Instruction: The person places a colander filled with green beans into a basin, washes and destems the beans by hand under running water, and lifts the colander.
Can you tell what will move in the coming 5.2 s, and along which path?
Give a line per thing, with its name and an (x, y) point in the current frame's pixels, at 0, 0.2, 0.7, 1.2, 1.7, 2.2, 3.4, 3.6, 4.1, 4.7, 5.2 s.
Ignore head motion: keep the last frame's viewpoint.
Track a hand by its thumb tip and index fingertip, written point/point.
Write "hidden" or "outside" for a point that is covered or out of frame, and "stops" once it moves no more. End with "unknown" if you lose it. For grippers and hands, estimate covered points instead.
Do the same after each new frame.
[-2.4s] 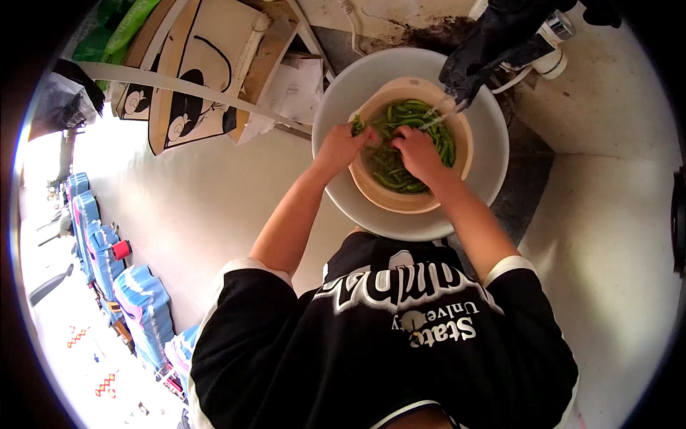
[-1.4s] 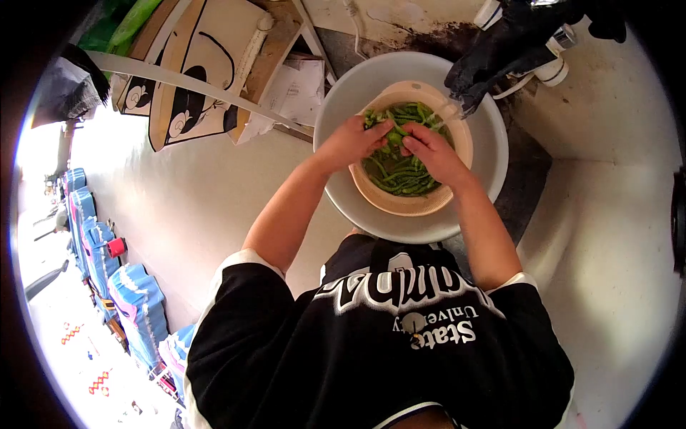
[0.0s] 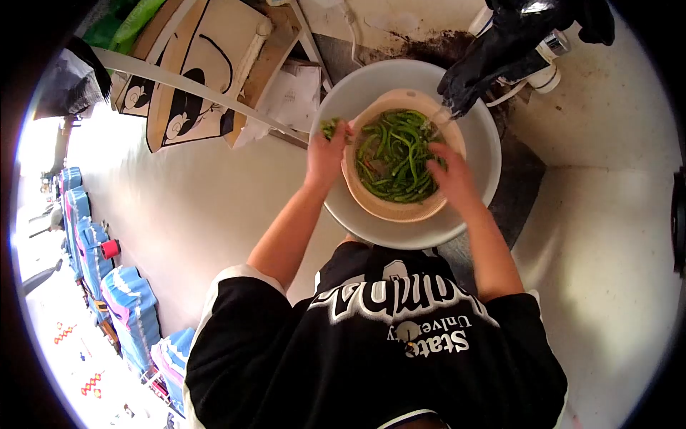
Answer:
peach plastic colander bowl: (403, 156) (403, 156) (403, 164) (413, 187) (430, 205) (445, 213) (455, 210) (458, 208) (445, 219) (406, 206) (442, 189)
pile of green beans: (399, 156) (400, 156) (403, 164) (411, 189) (428, 210) (443, 220) (449, 217) (450, 212) (430, 208) (404, 204) (448, 187)
handful of green bean stems: (330, 128) (331, 127) (386, 125) (408, 139) (430, 151) (447, 165) (451, 174) (449, 170) (482, 166) (321, 147) (383, 182)
left hand: (349, 128)/(353, 133) (345, 121)/(355, 127) (387, 131)/(378, 115) (410, 146)/(402, 133) (436, 156)/(427, 146) (452, 169)/(444, 159) (456, 174)/(452, 172) (454, 173)/(449, 169) (478, 180)/(472, 168) (341, 152)/(319, 163) (374, 183)/(382, 173)
right hand: (432, 164)/(441, 146) (459, 165)/(469, 149) (446, 193)/(445, 190) (451, 220)/(449, 220) (467, 242)/(466, 243) (481, 232)/(478, 237) (471, 191)/(496, 214) (470, 188)/(494, 208) (485, 272)/(480, 262) (466, 254)/(458, 241) (485, 242)/(487, 224)

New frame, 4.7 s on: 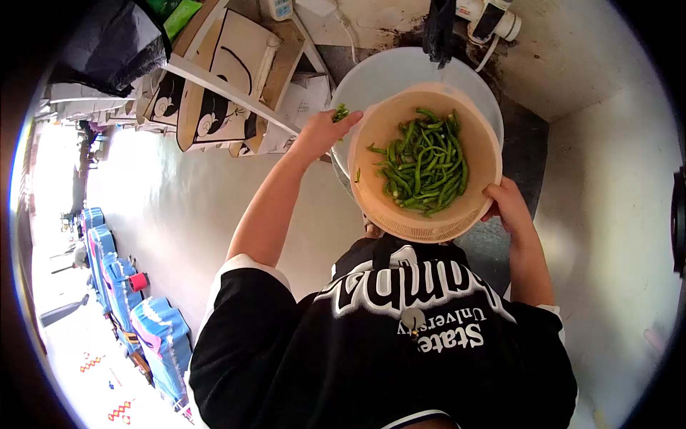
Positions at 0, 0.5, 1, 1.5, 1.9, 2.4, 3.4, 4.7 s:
peach plastic colander bowl: (424, 163) (454, 140) (453, 144) (424, 157) (416, 154) (420, 144) stops
pile of green beans: (422, 162) (456, 136) (446, 141) (415, 159) (415, 156) (416, 143) stops
handful of green bean stems: (340, 113) (399, 143) (356, 103) (367, 98) (375, 95) (388, 90) (337, 95) (388, 84)
left hand: (357, 112)/(340, 129) (391, 144)/(397, 136) (370, 110)/(365, 113) (376, 148)/(377, 143) (384, 160)/(391, 157) (404, 90)/(405, 96) (349, 90)/(350, 99) (403, 83)/(406, 91)
right hand: (488, 189)/(478, 182) (502, 170)/(499, 157) (501, 176)/(497, 167) (479, 174)/(472, 169) (466, 164)/(461, 162) (431, 115)/(433, 100) (372, 153)/(376, 146) (414, 99)/(412, 97)

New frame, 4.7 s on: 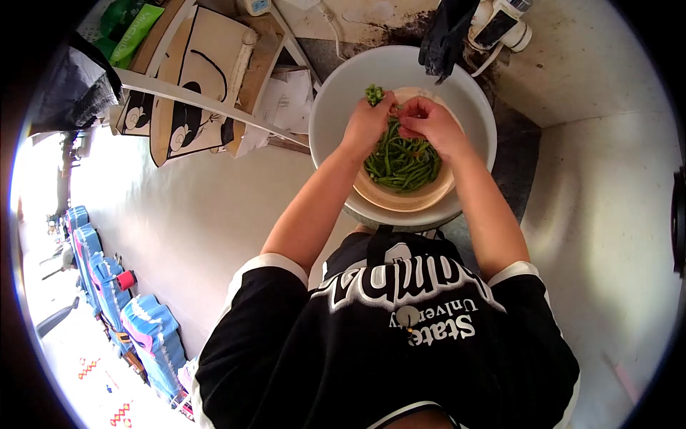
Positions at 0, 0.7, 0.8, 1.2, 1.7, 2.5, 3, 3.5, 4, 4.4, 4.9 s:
peach plastic colander bowl: (407, 151) (407, 151) (407, 151) (407, 151) (407, 151) (407, 151) (407, 151) (407, 151) (407, 151) (404, 151) (378, 136)
pile of green beans: (403, 158) (398, 156) (396, 155) (399, 158) (399, 158) (399, 158) (399, 158) (399, 158) (399, 158) (398, 153) (383, 135)
handful of green bean stems: (374, 95) (350, 120) (348, 124) (394, 96) (370, 106) (389, 117) (342, 132) (294, 150) (323, 160) (336, 168) (335, 137)
left hand: (392, 96)/(394, 104) (365, 118)/(368, 129) (365, 121)/(367, 134) (404, 96)/(391, 101) (370, 99)/(368, 102) (401, 121)/(387, 117) (354, 113)/(364, 115) (310, 145)/(319, 151) (336, 159)/(336, 167) (344, 173)/(341, 175) (339, 144)/(327, 140)
right hand: (403, 115)/(400, 112) (399, 145)/(402, 140) (399, 139)/(401, 134) (409, 107)/(405, 97) (389, 113)/(390, 115) (407, 129)/(410, 119) (410, 117)/(402, 112) (513, 24)/(509, 12) outside (511, 87)/(507, 67) (422, 123)/(426, 102)

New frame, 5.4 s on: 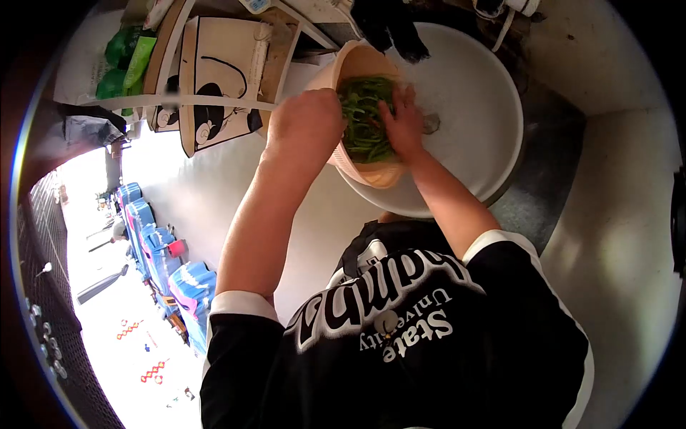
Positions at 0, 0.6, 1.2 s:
peach plastic colander bowl: (359, 114) (336, 101) (351, 120)
left hand: (337, 124)/(322, 115) (356, 122)/(347, 119) (401, 151)/(400, 142)
right hand: (381, 105)/(398, 85) (348, 118)/(369, 93) (371, 109)/(378, 100)

